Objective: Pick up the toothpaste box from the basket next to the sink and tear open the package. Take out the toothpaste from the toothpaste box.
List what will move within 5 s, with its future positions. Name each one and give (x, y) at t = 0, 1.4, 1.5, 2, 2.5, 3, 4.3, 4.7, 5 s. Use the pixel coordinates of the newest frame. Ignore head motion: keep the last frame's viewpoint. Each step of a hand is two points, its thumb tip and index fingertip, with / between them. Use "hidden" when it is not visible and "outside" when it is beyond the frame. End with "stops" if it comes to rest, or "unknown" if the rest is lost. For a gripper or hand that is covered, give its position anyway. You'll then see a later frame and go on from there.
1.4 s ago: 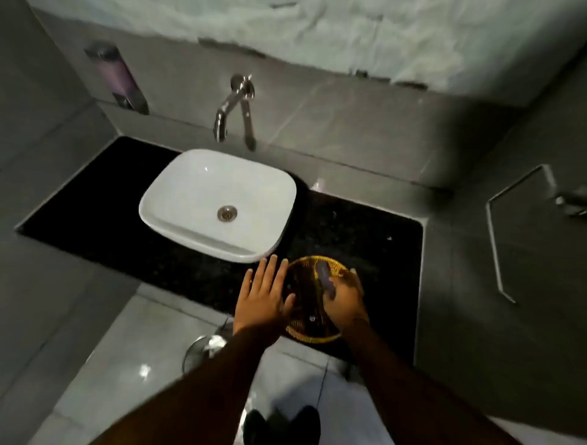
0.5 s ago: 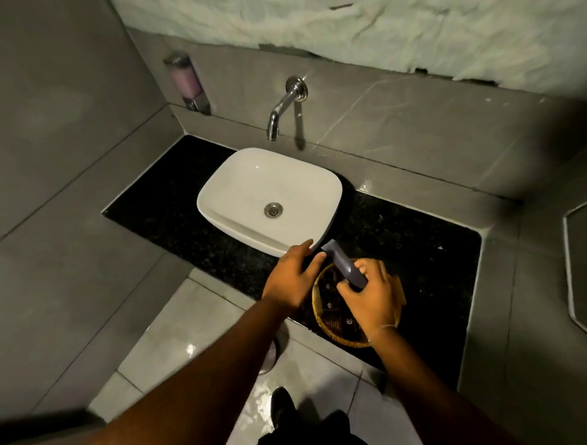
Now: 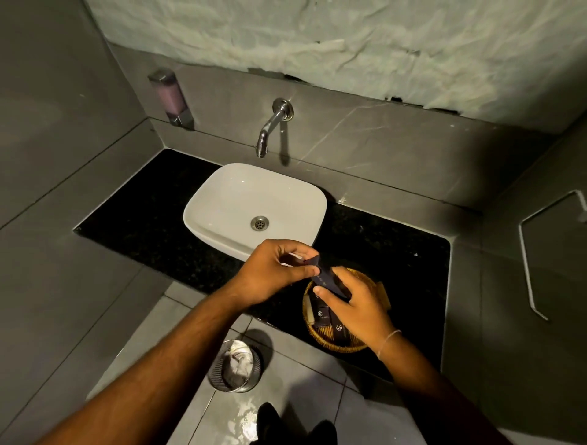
long dark purple toothpaste box: (330, 279) (320, 275) (322, 273) (319, 277) (315, 258) (314, 264) (293, 226) (280, 240) (271, 241)
white toothbrush: hidden hidden hidden hidden hidden hidden (331, 279) (326, 299) (339, 314)
left hand: (313, 272)/(316, 258) (299, 271)/(293, 264) (299, 270)/(295, 262) (303, 282)/(297, 246) (304, 303)/(287, 243) (296, 283)/(286, 262) (272, 207)/(270, 205) (255, 221)/(258, 224) (244, 223)/(247, 231)
right hand: (318, 286)/(318, 276) (316, 279)/(316, 262) (316, 280)/(318, 260) (311, 285)/(313, 263) (324, 258)/(328, 240) (367, 243)/(344, 245) (339, 283)/(326, 284) (329, 300)/(319, 299) (341, 321)/(341, 296)

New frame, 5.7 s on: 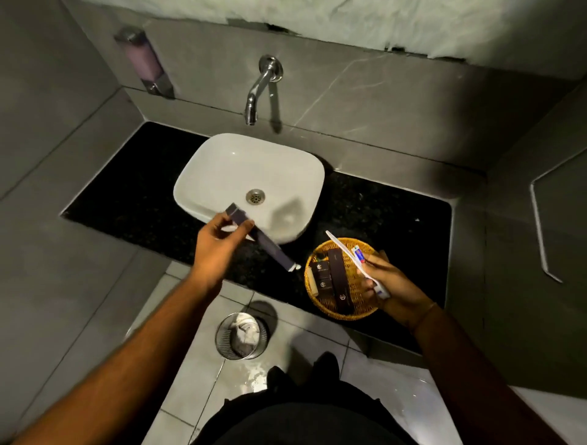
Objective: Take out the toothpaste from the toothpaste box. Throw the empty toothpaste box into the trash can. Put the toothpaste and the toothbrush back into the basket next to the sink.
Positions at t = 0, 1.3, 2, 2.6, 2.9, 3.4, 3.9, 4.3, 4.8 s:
long dark purple toothpaste box: (262, 239) (242, 329) stops
white toothbrush: (357, 263) (266, 310) (343, 271) (347, 266) (340, 277) (349, 275) (343, 268) (345, 264) (346, 260)
small blue, red and white toothpaste tube: (360, 257) (275, 306) (348, 264) (401, 263) (396, 275) (396, 276) (383, 275) (383, 271) (370, 267)
left hand: (249, 223)/(246, 216) (220, 340)/(200, 338) (326, 267)/(331, 253) (337, 274)/(337, 274) (336, 287)/(336, 288) (356, 283)/(354, 280) (347, 279)/(344, 272) (348, 279)/(338, 250) (348, 266)/(344, 265)
right hand: (361, 266)/(356, 255) (272, 313)/(272, 309) (349, 266)/(345, 263) (393, 269)/(399, 262) (385, 273)/(394, 267) (390, 275)/(390, 271) (378, 273)/(378, 268) (381, 268)/(377, 266) (373, 271)/(377, 276)

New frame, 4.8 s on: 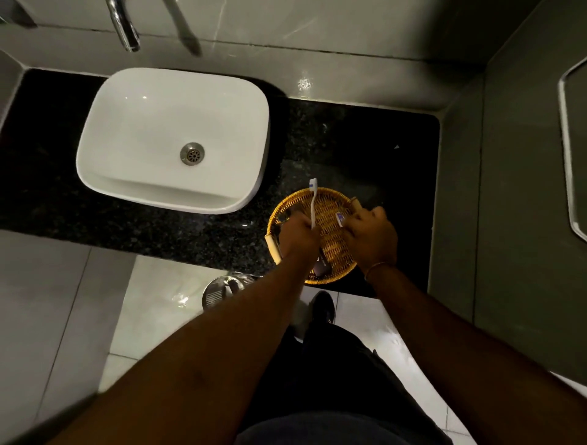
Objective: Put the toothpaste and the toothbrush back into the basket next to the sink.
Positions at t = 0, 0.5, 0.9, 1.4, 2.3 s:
white toothbrush: (313, 217) (312, 224) (322, 225) (328, 231) (328, 234)
left hand: (315, 224)/(310, 224) (310, 232)/(312, 235) (319, 238)/(321, 244) (329, 245)/(327, 244) (310, 271)/(313, 245)
right hand: (345, 226)/(350, 231) (346, 236)/(349, 227) (320, 224)/(320, 227) (326, 232)/(329, 224) (331, 231)/(329, 226)

